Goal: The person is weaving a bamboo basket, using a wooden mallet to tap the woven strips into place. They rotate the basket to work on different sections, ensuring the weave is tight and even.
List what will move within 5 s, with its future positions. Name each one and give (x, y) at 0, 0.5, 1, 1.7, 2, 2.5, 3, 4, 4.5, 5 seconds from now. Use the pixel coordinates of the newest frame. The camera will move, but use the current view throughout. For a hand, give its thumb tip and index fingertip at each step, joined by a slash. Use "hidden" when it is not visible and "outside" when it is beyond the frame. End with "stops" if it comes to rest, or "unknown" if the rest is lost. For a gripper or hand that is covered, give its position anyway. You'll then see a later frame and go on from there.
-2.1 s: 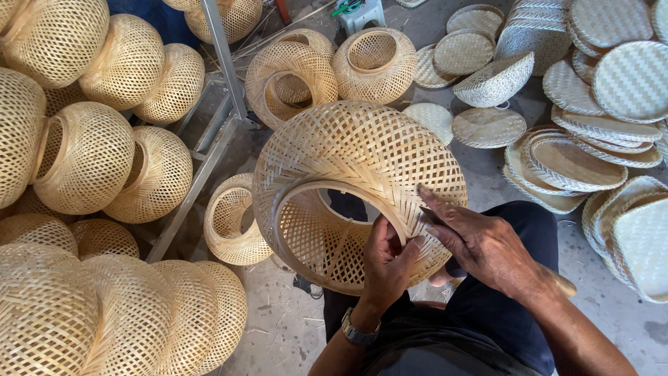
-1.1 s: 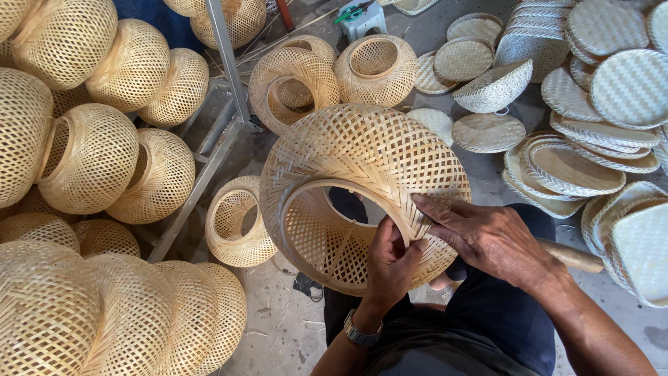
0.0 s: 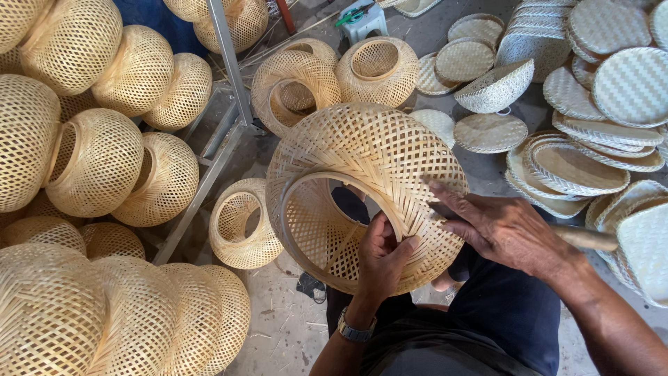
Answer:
round woven bamboo basket: (367, 195) (375, 198) (372, 198) (365, 191) (356, 192) (354, 194) (356, 194) (376, 200) (357, 185) (355, 189)
wooden-handled knife: (527, 227) (545, 205) (542, 225) (499, 287) (491, 294) (458, 291) (453, 292) (508, 252) (493, 268) (511, 279)
left hand: (415, 237)/(408, 211) (416, 246)/(413, 215) (411, 244)/(406, 212) (382, 226)/(393, 203) (382, 221)/(393, 212) (387, 223)/(395, 205) (389, 224)/(399, 208) (349, 202)/(354, 178) (375, 199)/(373, 180) (369, 206)/(372, 192)
right hand: (450, 234)/(434, 181) (444, 238)/(412, 206) (443, 231)/(417, 197) (521, 224)/(480, 227) (485, 247)/(466, 239) (434, 258)/(418, 218) (428, 261)/(413, 217) (460, 236)/(483, 180) (450, 239)/(463, 200) (483, 224)/(482, 194)

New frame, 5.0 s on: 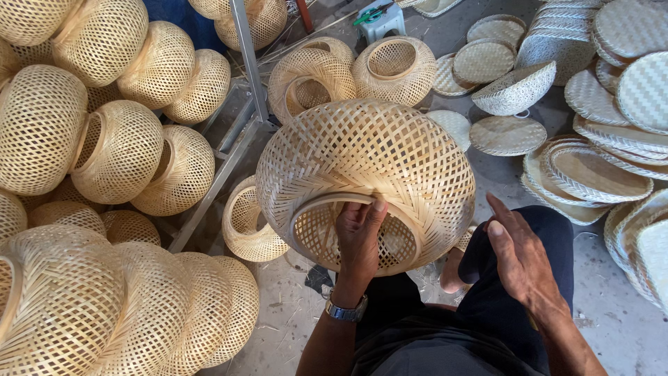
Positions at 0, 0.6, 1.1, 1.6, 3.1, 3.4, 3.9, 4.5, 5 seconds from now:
wooden-handled knife: (520, 282) (467, 254) (469, 254) (512, 268) (465, 285) (461, 290) (491, 273) (461, 287) (468, 282)
left hand: (379, 203)/(382, 190) (384, 209)/(386, 197) (381, 210)/(383, 198) (375, 205)/(374, 190) (398, 216)/(402, 205) (395, 217)/(398, 203) (378, 210)/(382, 194) stops
right hand: (494, 226)/(494, 196) (435, 241)/(454, 190) (434, 232)/(438, 196) (487, 210)/(491, 188) (427, 251)/(423, 203) (436, 246)/(420, 206) (491, 224)/(468, 202) (439, 243)/(423, 208) (443, 244)/(434, 205)

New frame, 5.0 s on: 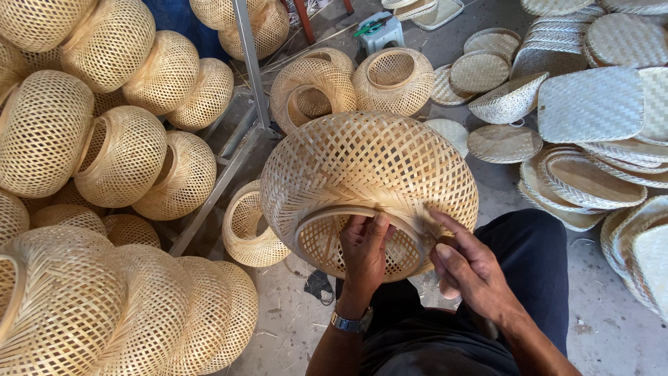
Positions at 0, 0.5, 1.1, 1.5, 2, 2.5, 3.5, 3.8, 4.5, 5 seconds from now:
round woven bamboo basket: (369, 195) (370, 193) (370, 195) (375, 196) (375, 194) (370, 190) (369, 194) (377, 195) (364, 168) (364, 189)
wooden-handled knife: (466, 287) (521, 229) (523, 213) (531, 208) (527, 183) (478, 274) (473, 263) (517, 229) (511, 254) (491, 226)
left hand: (380, 216)/(385, 203) (380, 215)/(386, 196) (379, 215)/(386, 196) (382, 218)/(389, 198) (375, 213)/(383, 193) (380, 209)/(381, 195) (381, 215)/(382, 200) (372, 220)/(368, 195) (373, 179)/(382, 167) (388, 211)/(399, 198)
right hand: (441, 249)/(433, 211) (444, 240)/(418, 192) (455, 233)/(413, 204) (467, 227)/(420, 203) (498, 172)/(493, 141) (458, 234)/(441, 204) (460, 226)/(450, 194) (465, 204)/(471, 153) (479, 216)/(487, 195) (431, 230)/(464, 155)

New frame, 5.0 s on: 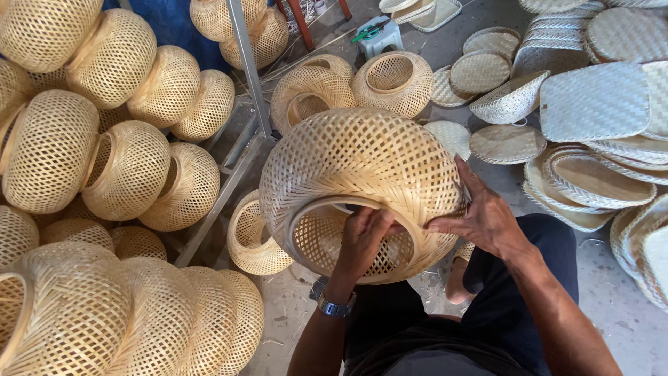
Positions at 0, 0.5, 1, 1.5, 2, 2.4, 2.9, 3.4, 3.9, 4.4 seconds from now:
round woven bamboo basket: (361, 194) (371, 195) (372, 192) (348, 187) (347, 194) (351, 190) (353, 194) (358, 199) stops
wooden-handled knife: (488, 228) (494, 258) (513, 287) (472, 257) (486, 267) (478, 277) (478, 263) (479, 248) (478, 252) (476, 254)
left hand: (385, 215)/(396, 203) (331, 212)/(337, 199) (336, 183)/(332, 167) (335, 191)/(325, 188) (338, 194)/(331, 187) (347, 192)/(339, 175) (368, 208)/(361, 186) (404, 223)/(399, 209) (408, 230)/(400, 215) (395, 229)/(393, 209)
right hand: (429, 234)/(460, 158) (435, 245)/(474, 172) (500, 222)/(493, 204) (442, 243)/(455, 203) (441, 234)/(436, 205) (456, 243)/(455, 209) (438, 232)/(462, 187) (430, 235)/(461, 176) (431, 236)/(463, 177) (425, 236)/(459, 175)

